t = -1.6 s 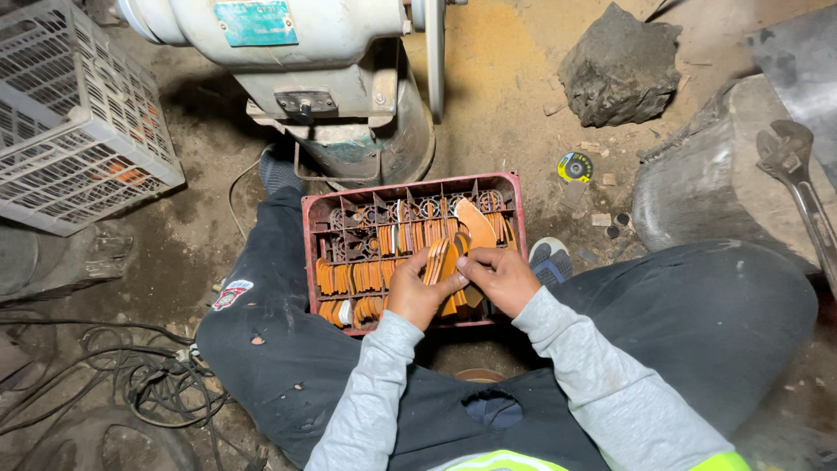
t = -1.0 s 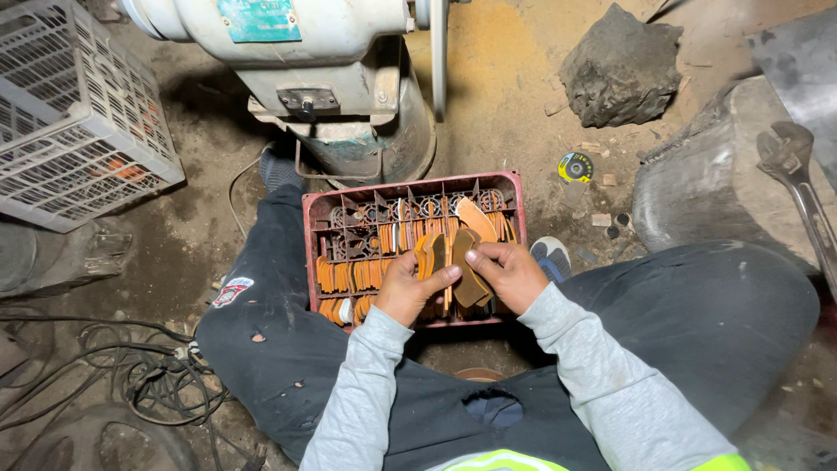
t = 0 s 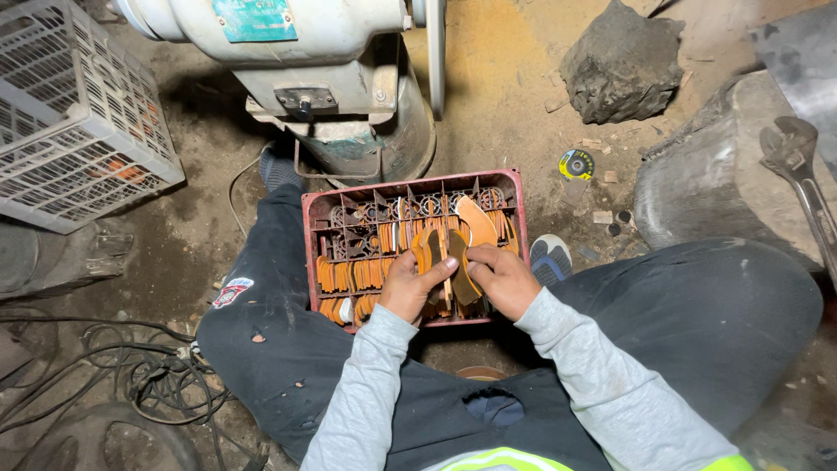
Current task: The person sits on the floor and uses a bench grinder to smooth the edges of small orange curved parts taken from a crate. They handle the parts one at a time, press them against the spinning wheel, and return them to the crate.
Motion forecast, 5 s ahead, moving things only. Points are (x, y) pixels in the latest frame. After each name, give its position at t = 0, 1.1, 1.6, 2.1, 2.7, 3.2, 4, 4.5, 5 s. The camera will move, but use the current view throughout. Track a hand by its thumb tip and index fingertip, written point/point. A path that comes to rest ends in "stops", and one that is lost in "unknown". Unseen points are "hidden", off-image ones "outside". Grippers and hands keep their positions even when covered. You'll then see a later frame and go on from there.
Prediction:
stack of orange curved parts: (445, 262) (421, 253) (421, 253) (420, 254) (429, 258) (443, 269) (453, 274) (451, 284) (439, 258)
small stack of orange and white curved parts: (477, 221) (475, 216) (477, 217) (442, 241) hidden hidden hidden hidden hidden
left hand: (452, 261)/(450, 253) (431, 247)/(431, 246) (421, 241)/(431, 236) (443, 248)/(448, 233) (435, 242)/(439, 232) (438, 254)/(459, 232) (433, 248)/(443, 244) (430, 243)/(444, 241) (396, 226)/(411, 222)
right hand: (470, 267)/(465, 258) (465, 236)/(496, 205) (471, 231)/(480, 205) (443, 269)/(466, 223) (454, 242)/(465, 208) (437, 281)/(427, 261) (440, 300)/(465, 251) (445, 327)/(450, 304) (440, 288)/(446, 254)

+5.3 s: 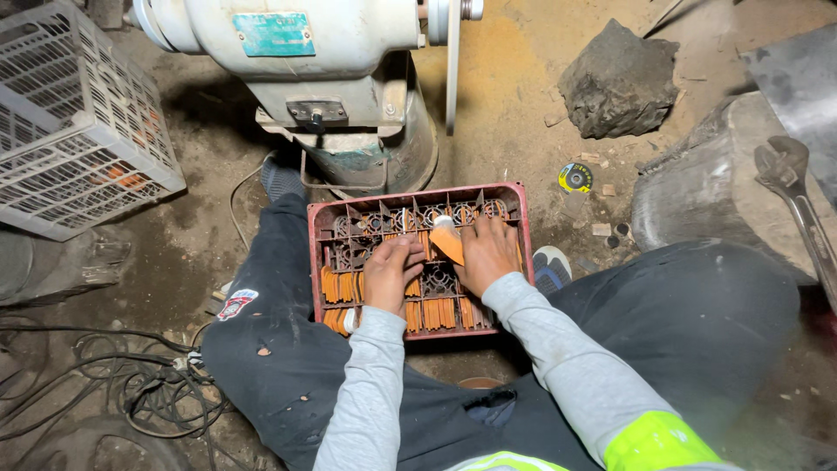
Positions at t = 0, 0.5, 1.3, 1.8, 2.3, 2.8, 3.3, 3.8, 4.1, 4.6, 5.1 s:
stack of orange curved parts: (449, 242) (458, 239) (457, 243) (469, 252) stops
orange curved part: hidden hidden (464, 245) (475, 240) (494, 232) (481, 174) (459, 126) (459, 112) (457, 126) (465, 142) (456, 115)
left hand: (404, 243)/(413, 237) (444, 237)/(438, 232) (442, 249)/(442, 248) (434, 246)/(432, 243) (489, 266)/(466, 220) (481, 222)/(482, 203) (465, 166)/(466, 158) (464, 149)/(468, 144) (467, 169)/(463, 153) (469, 187)/(464, 167) (458, 156)/(461, 145)
right hand: (459, 267)/(468, 236) (456, 267)/(472, 225) (454, 268)/(476, 236) (473, 254)/(487, 230) (496, 235)/(505, 222) (506, 175)/(498, 154) (479, 141)/(469, 107) (477, 128)/(467, 95) (481, 147)/(467, 114) (488, 149)/(475, 109) (475, 136)/(465, 93)

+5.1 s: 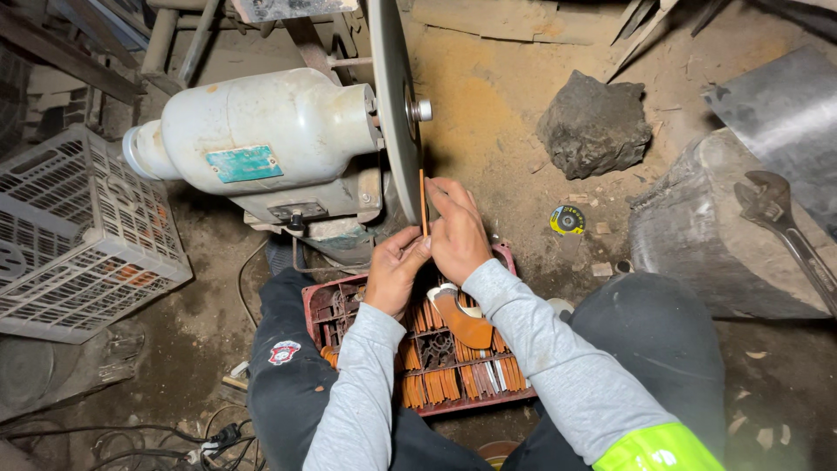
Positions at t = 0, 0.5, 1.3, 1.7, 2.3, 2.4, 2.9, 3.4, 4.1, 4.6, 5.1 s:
orange curved part: (424, 204) (435, 255) (424, 213) (426, 206) (465, 273) (466, 275) (426, 210) (428, 207) (430, 216) (428, 208) (443, 243)
left hand: (431, 243)/(435, 227) (447, 290)/(430, 266) (434, 250)/(436, 235) (431, 241)/(439, 232) (479, 308)/(446, 304) (466, 303)/(431, 281) (435, 242)/(446, 238) (432, 238)/(446, 238) (438, 246)/(447, 247) (427, 244)/(440, 240) (442, 267)/(440, 254)
right hand: (444, 224)/(429, 183) (462, 264)/(433, 245) (448, 237)/(430, 199) (441, 230)/(432, 193) (472, 274)/(462, 244) (472, 275)/(469, 247) (452, 222)/(432, 199) (448, 229)/(431, 196) (450, 230)/(430, 204) (441, 232)/(433, 200) (466, 244)/(450, 233)

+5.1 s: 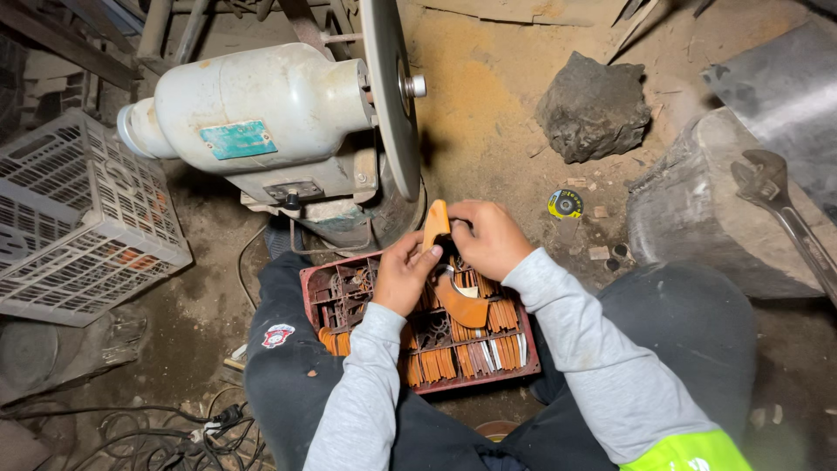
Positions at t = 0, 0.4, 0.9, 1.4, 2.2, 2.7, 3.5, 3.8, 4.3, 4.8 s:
orange curved part: (435, 224) (417, 184) (431, 260) (502, 279) (507, 296) stops
orange curved part: hidden hidden hidden hidden (463, 273) (461, 260) (418, 202) (420, 188) (436, 234) (419, 186)
left hand: (436, 250)/(435, 238) (425, 221)/(435, 213) (417, 269)/(410, 249) (440, 322)/(455, 288) (460, 296)/(449, 264) (450, 274)/(445, 266) (430, 239)/(437, 230) (428, 221)/(437, 227) (435, 261)/(423, 242) (428, 223)/(437, 220)
right hand: (459, 225)/(443, 215) (434, 207)/(423, 178) (463, 244)/(444, 236) (520, 274)/(519, 271) (481, 264)/(480, 267) (481, 235)/(484, 233) (437, 207)/(428, 185) (441, 200)/(425, 172) (461, 226)/(444, 219) (439, 206)/(424, 166)

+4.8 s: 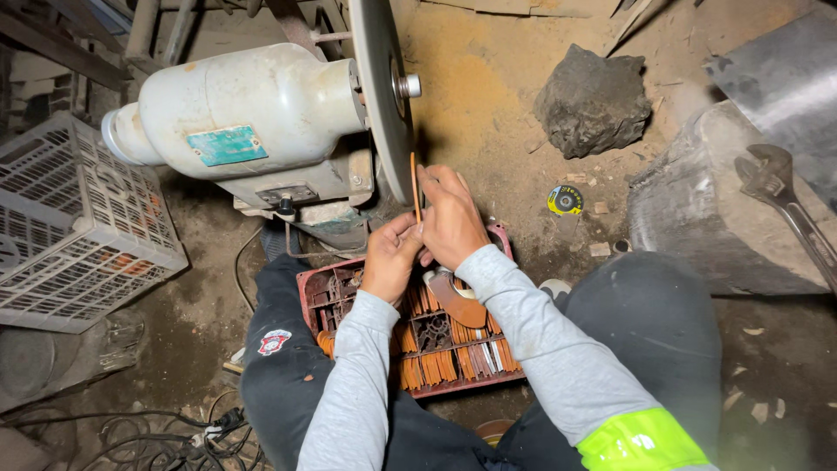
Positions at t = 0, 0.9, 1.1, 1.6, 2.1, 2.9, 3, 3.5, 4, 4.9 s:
orange curved part: (415, 187) (431, 224) (415, 199) (417, 196) (433, 222) (419, 244) (432, 253) (451, 271) (421, 201) (430, 238)
left hand: (424, 225)/(434, 221) (436, 262)/(426, 243) (430, 242)/(436, 233) (426, 237)/(436, 232) (439, 261)/(432, 242) (427, 277)/(416, 263) (436, 285)/(422, 274) (459, 294)/(427, 246) (439, 236)/(444, 225) (439, 271)/(418, 251)
right hand: (435, 208)/(419, 167) (457, 223)/(439, 212) (439, 216)/(420, 176) (435, 213)/(423, 175) (459, 222)/(439, 204) (451, 255)/(423, 238) (457, 280)/(433, 252) (470, 259)/(461, 242) (453, 204)/(429, 186) (474, 227)/(453, 231)

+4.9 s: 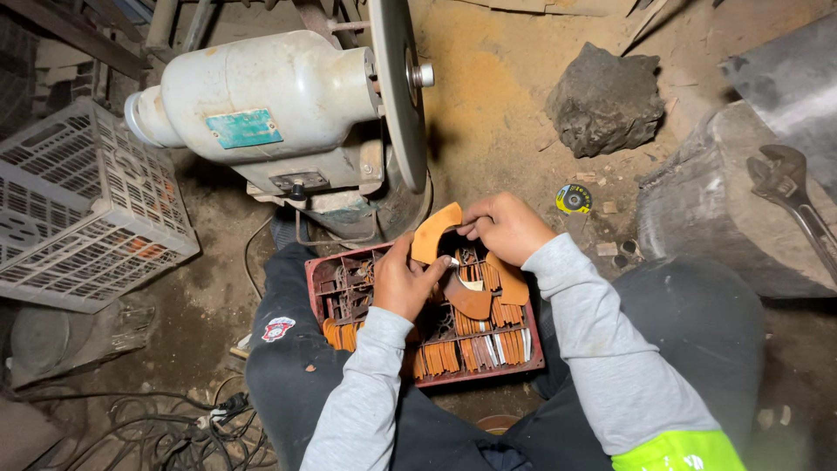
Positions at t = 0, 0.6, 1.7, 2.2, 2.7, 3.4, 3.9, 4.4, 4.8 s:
orange curved part: (434, 230) (425, 196) (473, 254) (504, 276) hidden hidden hidden hidden hidden
orange curved part: hidden hidden hidden hidden (453, 293) (454, 249) (436, 211) (424, 178) (433, 233)
left hand: (442, 263)/(422, 242) (432, 231)/(445, 230) (466, 273)/(499, 279) (453, 301)/(453, 275) (413, 272)/(416, 253) (460, 295)/(439, 251) (451, 248)/(449, 225) (435, 215)/(443, 203) (452, 266)/(431, 241)
right hand: (478, 221)/(457, 224) (445, 208)/(428, 181) (496, 256)/(481, 237) (512, 261)/(514, 257) (465, 284)/(476, 270) (462, 256)/(461, 233) (454, 221)/(442, 190) (448, 195)/(431, 163) (470, 233)/(446, 216)

